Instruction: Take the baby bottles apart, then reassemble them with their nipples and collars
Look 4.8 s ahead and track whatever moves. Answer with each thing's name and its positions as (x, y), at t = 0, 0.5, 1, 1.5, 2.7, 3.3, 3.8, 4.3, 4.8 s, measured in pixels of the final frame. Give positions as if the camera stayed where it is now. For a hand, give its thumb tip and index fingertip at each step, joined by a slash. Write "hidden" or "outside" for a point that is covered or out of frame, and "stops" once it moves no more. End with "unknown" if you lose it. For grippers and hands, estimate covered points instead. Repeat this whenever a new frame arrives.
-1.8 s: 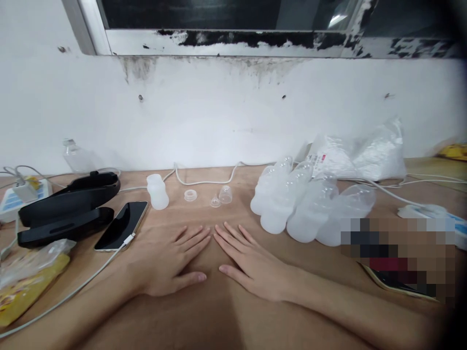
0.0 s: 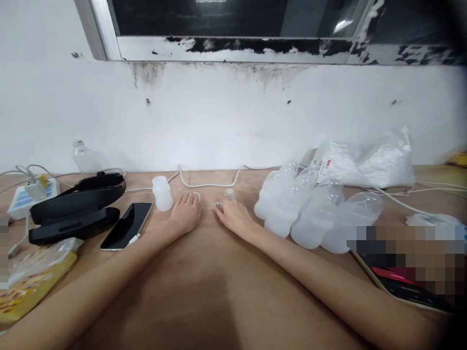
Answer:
translucent screw collar ring: (195, 197) (201, 234) (203, 228) (205, 231) (217, 240) (217, 242) (217, 240) stops
clear silicone nipple: (218, 205) (215, 235) (218, 238) (220, 226) (217, 239) (216, 240) (216, 231) (218, 232) (220, 236)
left hand: (202, 208)/(199, 195) (203, 240)/(204, 236) (207, 235)/(201, 222) (208, 241)/(197, 227) (216, 241)/(215, 231) (215, 241)/(214, 238) (209, 244)/(210, 240) (208, 243)/(213, 239) (212, 236)/(214, 237)
right hand: (217, 208)/(219, 204) (222, 237)/(215, 229) (223, 241)/(214, 235) (231, 231)/(219, 220) (218, 231)/(210, 229) (218, 237)/(213, 237) (222, 246)/(221, 238) (223, 246)/(223, 238) (221, 235)/(222, 235)

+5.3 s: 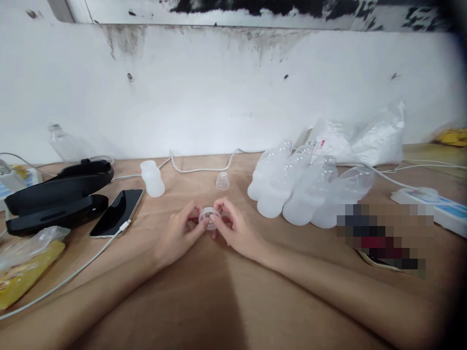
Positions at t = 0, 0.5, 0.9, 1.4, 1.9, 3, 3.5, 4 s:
frosted baby bottle: (153, 179) (153, 179) (153, 179) (153, 179) (153, 179) (194, 202) (196, 207) (195, 213)
translucent screw collar ring: (209, 219) (210, 222) (210, 221) (209, 221) (207, 219) (227, 194) (226, 190) (222, 205)
clear silicone nipple: (209, 217) (210, 214) (210, 218) (209, 218) (210, 213) (229, 195) (231, 191) (232, 204)
left hand: (208, 219)/(205, 220) (210, 226)/(205, 223) (205, 220)/(207, 219) (205, 221)/(206, 220) (200, 223)/(203, 206) (197, 211)/(197, 199) (195, 210)/(196, 200) (192, 207)/(195, 208)
right hand: (213, 219)/(215, 218) (213, 228)/(213, 218) (212, 223)/(213, 214) (208, 222)/(210, 215) (212, 218)/(209, 207) (233, 190)/(227, 191) (233, 193)/(228, 185) (222, 215)/(220, 196)

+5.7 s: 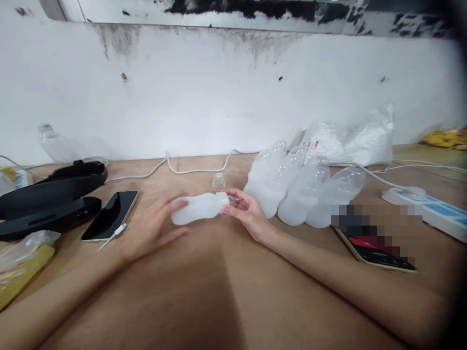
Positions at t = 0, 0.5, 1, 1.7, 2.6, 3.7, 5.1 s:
frosted baby bottle: (197, 208) (196, 208) (196, 211) (176, 194) (174, 193) (179, 200) (193, 211)
translucent screw collar ring: (223, 203) (222, 202) (221, 204) (191, 172) (187, 173) (198, 184) (217, 200)
clear silicone nipple: (233, 201) (232, 201) (232, 202) (197, 163) (195, 163) (207, 177) hidden
clear dome bottle cap: (218, 181) (218, 181) (218, 181) (222, 174) (224, 203) (221, 182) (230, 196)
left hand: (183, 227)/(188, 200) (181, 201)/(196, 207) (181, 232)/(190, 201) (173, 202)/(178, 195) (164, 196)/(176, 193) (167, 198)/(177, 196) (189, 217)/(190, 206)
right hand: (221, 208)/(220, 193) (220, 210)/(220, 194) (221, 211)/(218, 196) (210, 188)/(213, 167) (231, 198)/(224, 198) (230, 184)/(227, 174) (226, 206)/(220, 186)

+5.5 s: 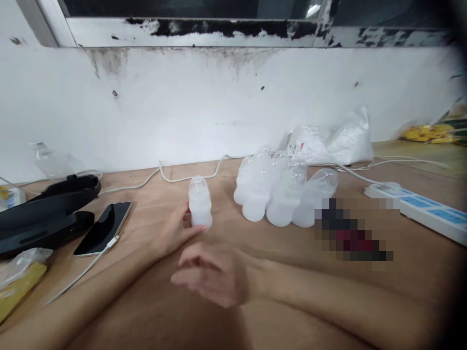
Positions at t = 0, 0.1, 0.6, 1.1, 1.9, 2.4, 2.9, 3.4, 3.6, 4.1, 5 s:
frosted baby bottle: (201, 208) (212, 199) (235, 195) (236, 197) (236, 197) (236, 197) (236, 197) (194, 235) (192, 236) (187, 238) (150, 208)
translucent screw collar ring: (198, 191) (212, 183) (237, 180) (238, 180) (238, 180) (238, 180) (223, 201) (205, 226) (201, 230) (201, 228) (158, 184)
clear dome bottle cap: (198, 184) (211, 177) (238, 172) (239, 173) (239, 173) (239, 173) (227, 193) (209, 224) (205, 228) (208, 224) (214, 173)
left hand: (209, 224)/(204, 208) (217, 219)/(212, 204) (239, 212)/(234, 196) (206, 221)/(206, 199) (178, 267)/(188, 232) unknown
right hand: (194, 283)/(174, 276) (190, 308)/(175, 302) (190, 302)/(180, 302) (205, 267)/(192, 248) (211, 266)/(199, 236) unknown

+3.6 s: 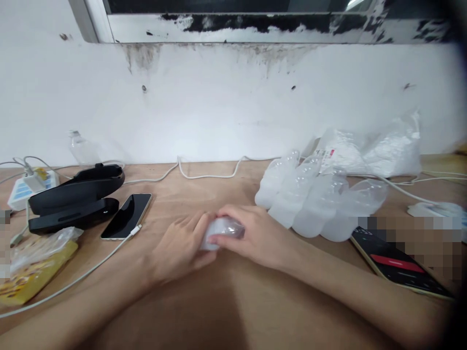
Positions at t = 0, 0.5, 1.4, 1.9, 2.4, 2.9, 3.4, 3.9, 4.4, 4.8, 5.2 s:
frosted baby bottle: (214, 234) (208, 235) (175, 202) (208, 236) (194, 225) (181, 214) (158, 180) stops
translucent screw collar ring: (225, 229) (225, 227) (183, 179) (219, 225) (226, 233) (227, 199) (223, 225) (220, 227) (198, 197) (197, 193) (197, 193)
clear silicone nipple: hidden hidden (188, 168) (229, 223) (234, 232) (229, 230) (225, 228) (221, 227) (218, 195) (209, 192) (208, 192)
clear dome bottle cap: (233, 228) (240, 225) (237, 173) (238, 187) stops
left hand: (214, 247)/(217, 226) (209, 251)/(212, 225) (191, 194)/(185, 187) (216, 260)/(209, 229) unknown
right hand: (212, 237)/(218, 225) (227, 236)/(225, 222) (228, 188)/(229, 173) (210, 228)/(217, 238) (223, 218)/(214, 221) (240, 207)/(217, 201) (225, 223)/(215, 211) (222, 225)/(219, 227) (219, 195)/(218, 185) (210, 194)/(206, 183) (209, 194)/(205, 184)

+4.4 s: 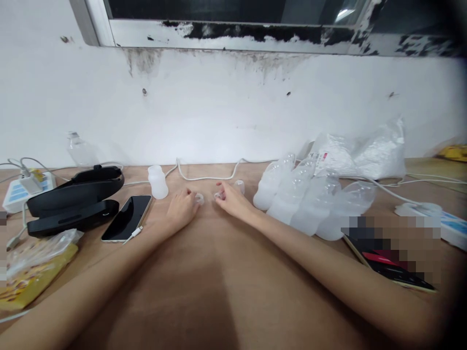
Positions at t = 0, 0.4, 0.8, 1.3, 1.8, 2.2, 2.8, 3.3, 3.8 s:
clear silicone nipple: (217, 196) (208, 193) stops
frosted baby bottle with collar and nipple: (286, 204) (286, 204) (286, 204) (279, 210) (241, 221) (226, 260) (190, 224) (197, 226) (197, 226)
clear dome bottle cap: (301, 179) (301, 179) (301, 179) (283, 193) (262, 208) (248, 249) (245, 214) (240, 199) (238, 197)
left hand: (201, 205)/(199, 200) (196, 199)/(194, 191) (195, 199)/(195, 188) (199, 204)/(202, 191) (246, 247)/(235, 199) (230, 272)/(235, 240) (199, 236)/(197, 208) (206, 236)/(203, 205) (205, 237)/(202, 205)
right hand: (219, 196)/(217, 187) (209, 195)/(206, 185) (209, 196)/(205, 186) (256, 185)/(255, 169) (253, 211)/(260, 197) (225, 259)/(236, 264) (245, 217)/(241, 202) (235, 203)/(238, 185) (232, 199)/(237, 186)

